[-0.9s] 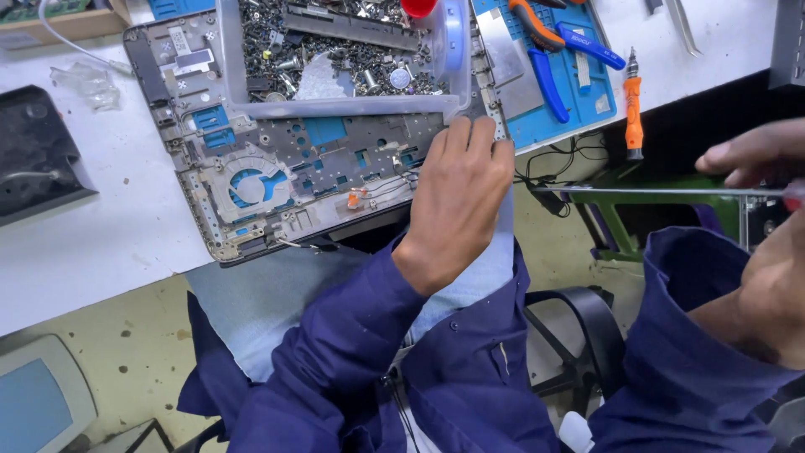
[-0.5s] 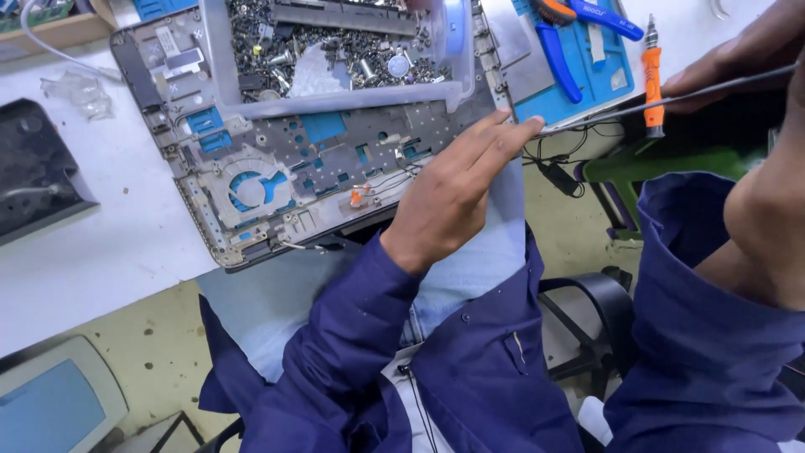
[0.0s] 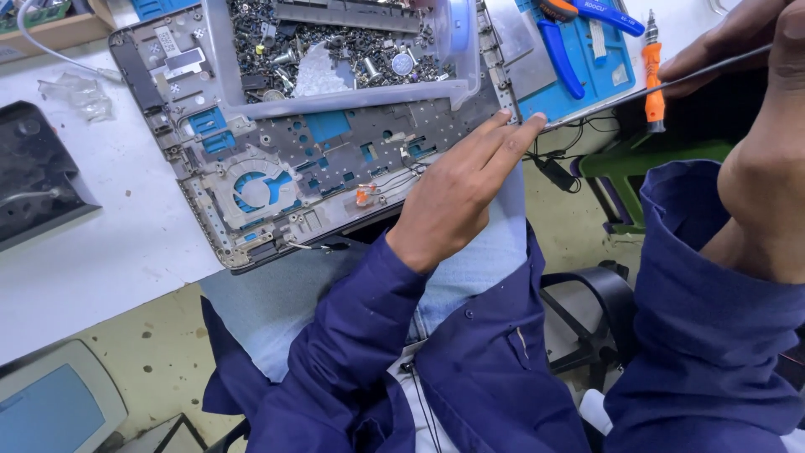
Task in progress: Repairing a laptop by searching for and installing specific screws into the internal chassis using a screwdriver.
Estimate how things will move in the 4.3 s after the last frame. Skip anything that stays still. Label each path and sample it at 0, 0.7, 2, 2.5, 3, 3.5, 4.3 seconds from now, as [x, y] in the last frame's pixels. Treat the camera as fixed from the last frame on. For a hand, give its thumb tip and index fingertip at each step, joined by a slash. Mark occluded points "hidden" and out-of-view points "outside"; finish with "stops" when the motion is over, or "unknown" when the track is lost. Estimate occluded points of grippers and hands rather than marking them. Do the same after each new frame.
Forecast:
long screwdriver with red handle: [717, 67] [700, 67] [691, 88] [702, 27] outside [780, 22] [652, 109]
left hand: [463, 163]/[536, 121] [462, 166]/[535, 119] [472, 153]/[530, 121] [491, 156]/[524, 111] [500, 162]/[530, 117] [493, 159]/[530, 116] [485, 168]/[494, 146]
right hand: outside/[697, 51] [790, 4]/[670, 61] [756, 11]/[701, 28] outside outside outside [650, 77]/[677, 14]

